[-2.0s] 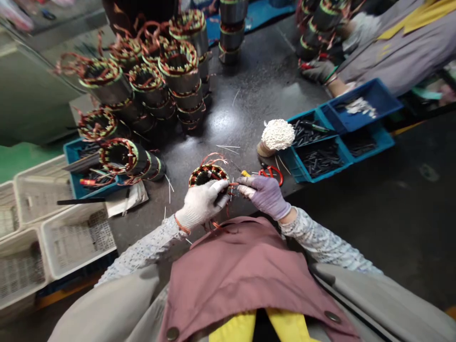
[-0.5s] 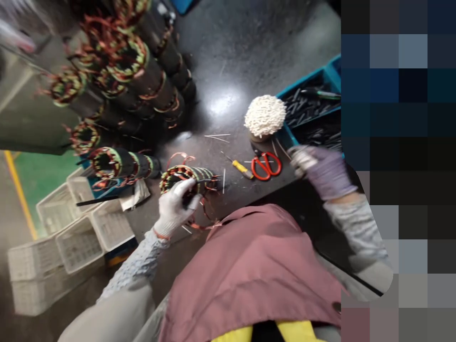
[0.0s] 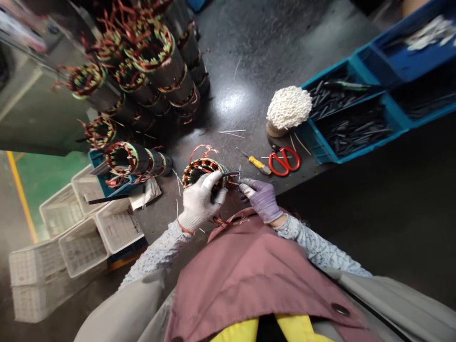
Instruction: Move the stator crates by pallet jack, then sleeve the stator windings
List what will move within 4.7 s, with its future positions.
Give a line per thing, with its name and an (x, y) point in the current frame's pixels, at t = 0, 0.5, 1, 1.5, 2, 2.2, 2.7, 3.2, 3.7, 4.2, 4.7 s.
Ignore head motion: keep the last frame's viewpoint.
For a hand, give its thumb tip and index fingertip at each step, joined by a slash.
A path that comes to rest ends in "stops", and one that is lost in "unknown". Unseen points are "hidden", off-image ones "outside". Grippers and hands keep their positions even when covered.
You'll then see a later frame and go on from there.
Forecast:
wound stator with red leads: (202, 178) (202, 177) (194, 176) (196, 177) (196, 178) (198, 177) (197, 177) (198, 175) (186, 177) (192, 177) (191, 176)
black insulating sleeve: (234, 183) (234, 182) (221, 178) hidden hidden hidden hidden hidden hidden hidden hidden
black insulating sleeve: hidden hidden hidden hidden (249, 178) (232, 177) (231, 179) (225, 178) hidden hidden hidden
left hand: (221, 189)/(220, 173) (223, 188)/(221, 172) (213, 188)/(211, 174) (214, 189)/(210, 177) (215, 189)/(213, 175) (216, 189)/(214, 173) (217, 189)/(216, 175) (211, 190)/(208, 176) (205, 190)/(201, 174) (209, 189)/(205, 173) (209, 192)/(208, 174)
right hand: (241, 186)/(237, 183) (236, 184)/(232, 180) (231, 180)/(227, 180) (333, 137)/(333, 137) (249, 175)/(249, 178) (232, 177)/(233, 178) (235, 178)/(229, 174) (221, 175)/(221, 184) (333, 129)/(332, 136) (313, 134)/(305, 137) (225, 172)/(225, 174)

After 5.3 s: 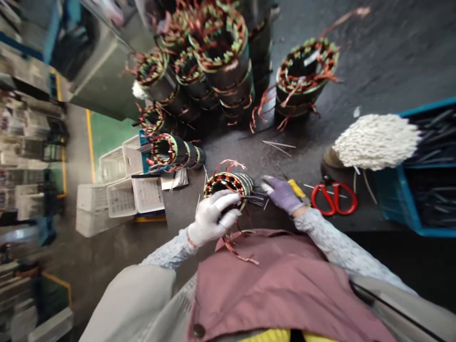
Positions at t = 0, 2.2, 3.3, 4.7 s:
left hand: (231, 207)/(236, 195) (240, 198)/(238, 204) (220, 193)/(218, 200) (234, 216)/(233, 199)
right hand: (263, 184)/(258, 180) (243, 194)/(228, 184) (243, 192)/(228, 186) (235, 148)/(228, 141)

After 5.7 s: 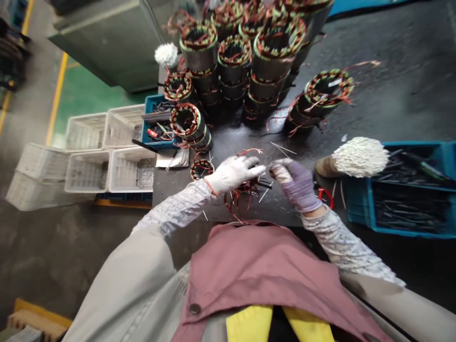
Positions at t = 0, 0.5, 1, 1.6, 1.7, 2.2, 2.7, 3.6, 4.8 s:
wound stator with red leads: (244, 182) (236, 178) (235, 178) (233, 175) (234, 174) (234, 174) (243, 175) (241, 178) (237, 179)
left hand: (249, 177)/(257, 171) (246, 170)/(242, 170) (248, 179)/(243, 180) (238, 193)/(241, 180) (244, 188)/(239, 184) (241, 159)/(242, 169) (250, 192)/(251, 187) (219, 182)/(225, 181) (245, 178)/(244, 179)
right hand: (272, 168)/(267, 167) (250, 184)/(246, 175) (252, 184)/(245, 174) (251, 184)/(242, 176) (250, 184)/(243, 176) (252, 186)/(244, 176) (222, 160)/(221, 164) (252, 178)/(253, 174) (253, 183)/(251, 179)

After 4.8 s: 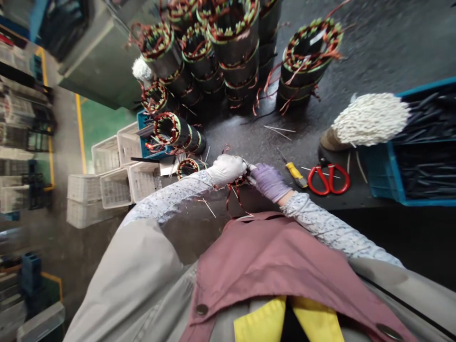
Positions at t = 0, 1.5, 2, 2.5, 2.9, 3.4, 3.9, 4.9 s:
wound stator with red leads: (237, 173) (238, 174) (237, 171) (181, 168) (182, 172) (177, 173) stops
left hand: (241, 172)/(240, 173) (233, 173)/(234, 174) (246, 191)/(247, 188) (198, 182)/(199, 181) (195, 183)/(199, 180) (196, 187)/(198, 181) (245, 171)/(244, 171) (248, 180)/(248, 184)
right hand: (250, 176)/(249, 171) (260, 161)/(254, 158) (268, 152)/(261, 150) (259, 168)/(258, 165) (243, 162)/(248, 164) (252, 166)/(251, 162) (246, 182)/(246, 169) (248, 178)/(245, 173)

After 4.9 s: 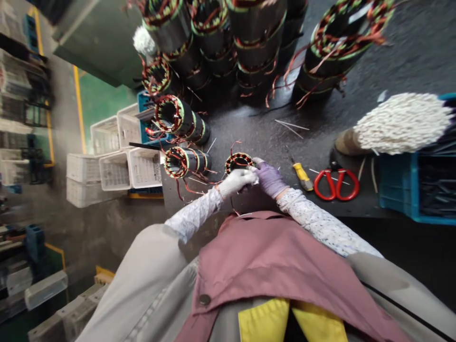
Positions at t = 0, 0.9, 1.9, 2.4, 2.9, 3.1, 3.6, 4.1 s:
wound stator with red leads: (239, 167) (244, 159) (193, 156) (160, 154) stops
short stack of wound stators: (338, 49) (338, 49) (338, 49) (338, 49) (334, 42) (323, 62) (261, 152) (248, 166)
yellow-handled awl: (301, 174) hidden hidden hidden hidden hidden (308, 191) (290, 189)
left hand: (250, 176)/(250, 181) (246, 162)/(249, 161) unknown
right hand: (251, 173)/(248, 168) (242, 142)/(241, 147) unknown

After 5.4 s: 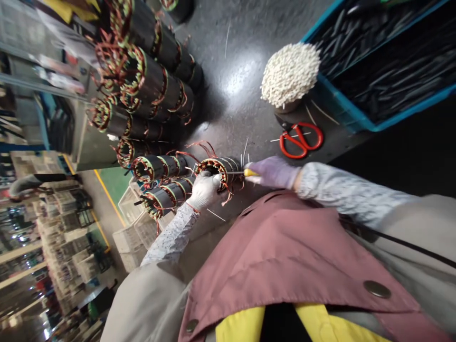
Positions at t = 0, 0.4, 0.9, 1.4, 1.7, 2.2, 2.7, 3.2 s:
short stack of wound stators: (217, 175) (215, 174) (214, 173) (215, 173) (213, 175) (216, 178) (217, 173) (219, 166)
yellow-handled awl: (249, 173) (255, 178) (252, 177) (263, 177) (256, 173) (241, 171) (242, 162) hidden
left hand: (226, 190)/(221, 183) (222, 190)/(220, 183) (220, 188)/(218, 181) (221, 188)/(217, 182) (221, 189)/(218, 183) (223, 194)/(220, 187) (224, 180)/(219, 177) (213, 190)/(218, 176)
right hand: (245, 178)/(247, 174) (252, 181)/(254, 173) (244, 180)/(249, 180) (258, 179)/(263, 178) (251, 175)/(256, 173) (241, 173)/(245, 171) (240, 167)/(244, 164) unknown

